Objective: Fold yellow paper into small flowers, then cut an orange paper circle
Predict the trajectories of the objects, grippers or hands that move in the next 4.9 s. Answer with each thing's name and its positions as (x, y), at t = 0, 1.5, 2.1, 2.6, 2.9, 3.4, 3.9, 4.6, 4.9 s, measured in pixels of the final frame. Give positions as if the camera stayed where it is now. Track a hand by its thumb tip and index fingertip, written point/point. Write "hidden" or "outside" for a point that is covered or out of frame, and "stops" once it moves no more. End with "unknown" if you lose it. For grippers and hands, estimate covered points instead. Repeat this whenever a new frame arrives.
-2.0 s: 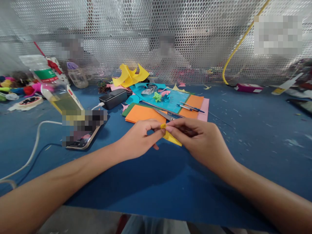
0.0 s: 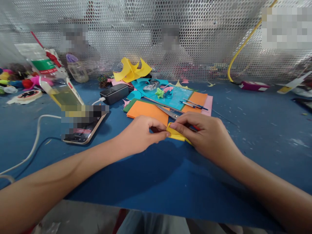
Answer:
small yellow folded paper flower: (175, 133) (170, 130) (170, 131) (171, 128) (169, 129) (173, 118) (175, 118) stops
left hand: (170, 133)/(165, 140) (171, 127)/(166, 125) (167, 133)/(172, 124) (168, 131)/(174, 121) (170, 133)/(171, 127) (168, 118)/(168, 118) (170, 122)/(170, 116) (167, 121)/(171, 114) (168, 122)/(172, 114)
right hand: (172, 124)/(173, 131) (176, 128)/(172, 133) (176, 130)/(174, 137) (177, 129)/(175, 130) (176, 131)/(174, 135) (194, 125)/(188, 128) (184, 131)/(184, 131) (184, 133)/(185, 131) (188, 127)/(185, 116)

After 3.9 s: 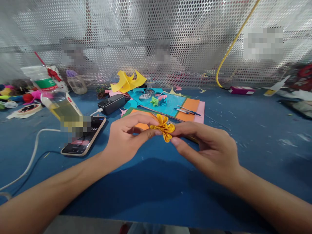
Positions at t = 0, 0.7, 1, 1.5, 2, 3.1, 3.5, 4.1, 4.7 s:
small yellow folded paper flower: (164, 128) (164, 127) (164, 127) (165, 129) (164, 126) (166, 136) (165, 145) (169, 151) (165, 147)
left hand: (160, 132)/(160, 126) (158, 131)/(160, 124) (158, 132)/(161, 124) (160, 132)/(155, 124) (163, 138)/(161, 131) (163, 133)/(159, 127) (162, 135)/(163, 133) (167, 140)/(170, 139) (166, 138)/(168, 139)
right hand: (174, 139)/(173, 139) (174, 141)/(174, 139) (176, 135)/(172, 126) (171, 139)/(176, 139) (174, 139)/(168, 135) (169, 137)/(163, 132) (168, 137)/(167, 140) (169, 137)/(173, 142) (169, 135)/(168, 139)

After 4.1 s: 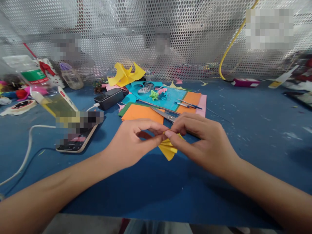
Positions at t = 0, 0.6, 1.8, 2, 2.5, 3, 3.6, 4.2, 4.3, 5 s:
small yellow folded paper flower: (168, 147) (165, 143) (164, 141) (164, 140) (163, 136) (161, 133) (162, 134) (166, 138) (167, 138) (165, 134)
left hand: (167, 136)/(169, 134) (166, 133)/(168, 134) (161, 134)/(162, 137) (162, 136)/(161, 139) (162, 137)/(159, 140) (162, 139)/(156, 140) (167, 144)/(159, 138) (162, 142)/(159, 131) (163, 140)/(159, 134) (161, 135)/(162, 134)
right hand: (168, 132)/(173, 138) (169, 130)/(167, 134) (169, 133)/(166, 136) (169, 134)/(165, 138) (167, 135)/(164, 138) (167, 136)/(165, 138) (169, 132)/(167, 135) (184, 135)/(169, 143) (185, 137)/(170, 143) (168, 138)/(167, 131)

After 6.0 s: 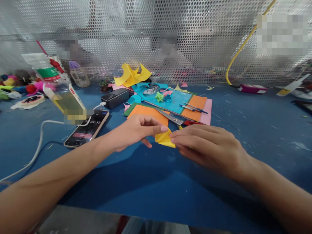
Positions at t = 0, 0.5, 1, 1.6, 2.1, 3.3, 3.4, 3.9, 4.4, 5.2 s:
small yellow folded paper flower: (165, 138) (166, 128) (170, 134) (173, 141) (174, 144) (172, 141) (171, 140) (168, 142) (168, 134) (173, 131)
left hand: (168, 130)/(164, 131) (170, 130)/(161, 125) (171, 133)/(170, 130) (171, 135)/(174, 133) (173, 135)/(174, 136) (169, 133)/(172, 135) (168, 133)/(171, 135) (168, 137)/(169, 139) (167, 139)/(165, 141) (166, 136)/(170, 135)
right hand: (180, 147)/(175, 147) (178, 142)/(170, 141) (174, 133)/(173, 137) (173, 133)/(176, 136) (174, 134)/(177, 138) (175, 134)/(174, 137) (176, 134)/(174, 137) (173, 136)/(171, 137) (172, 140)/(170, 141) (177, 130)/(176, 135)

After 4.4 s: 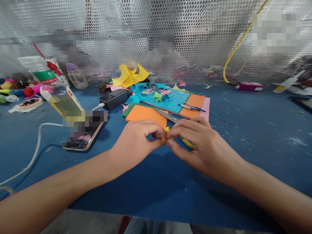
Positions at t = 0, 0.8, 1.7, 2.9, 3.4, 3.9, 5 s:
small yellow folded paper flower: (166, 134) (171, 130) (172, 124) (168, 134) stops
left hand: (166, 139)/(163, 141) (165, 135)/(168, 135) (160, 126)/(167, 123) (164, 136)/(166, 135) (163, 129)/(168, 122) (167, 132)/(165, 129) (166, 128)/(165, 120)
right hand: (170, 140)/(168, 140) (175, 130)/(174, 135) (179, 118)/(168, 112) (173, 134)/(170, 136) (174, 130)/(173, 135) stops

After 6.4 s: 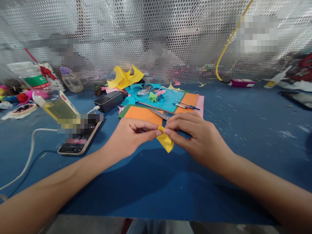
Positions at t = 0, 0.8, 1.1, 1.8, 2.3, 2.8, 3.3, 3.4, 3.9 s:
left hand: (162, 133)/(162, 131) (158, 131)/(162, 134) (159, 133)/(165, 139) (162, 137)/(163, 141) (161, 136)/(164, 142) (158, 132)/(162, 132) (159, 135)/(163, 131) stops
right hand: (166, 130)/(165, 135) (167, 130)/(168, 135) (166, 132)/(168, 137) (165, 133)/(167, 137) (165, 132)/(169, 138) (166, 131)/(169, 137) (165, 133)/(168, 139) (166, 134)/(168, 140) (168, 130)/(169, 138)

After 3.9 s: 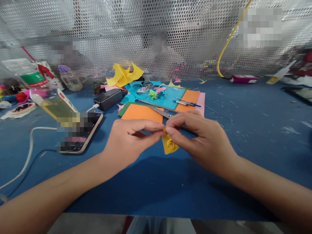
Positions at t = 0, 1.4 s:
left hand: (162, 132)/(164, 127) (164, 135)/(159, 136)

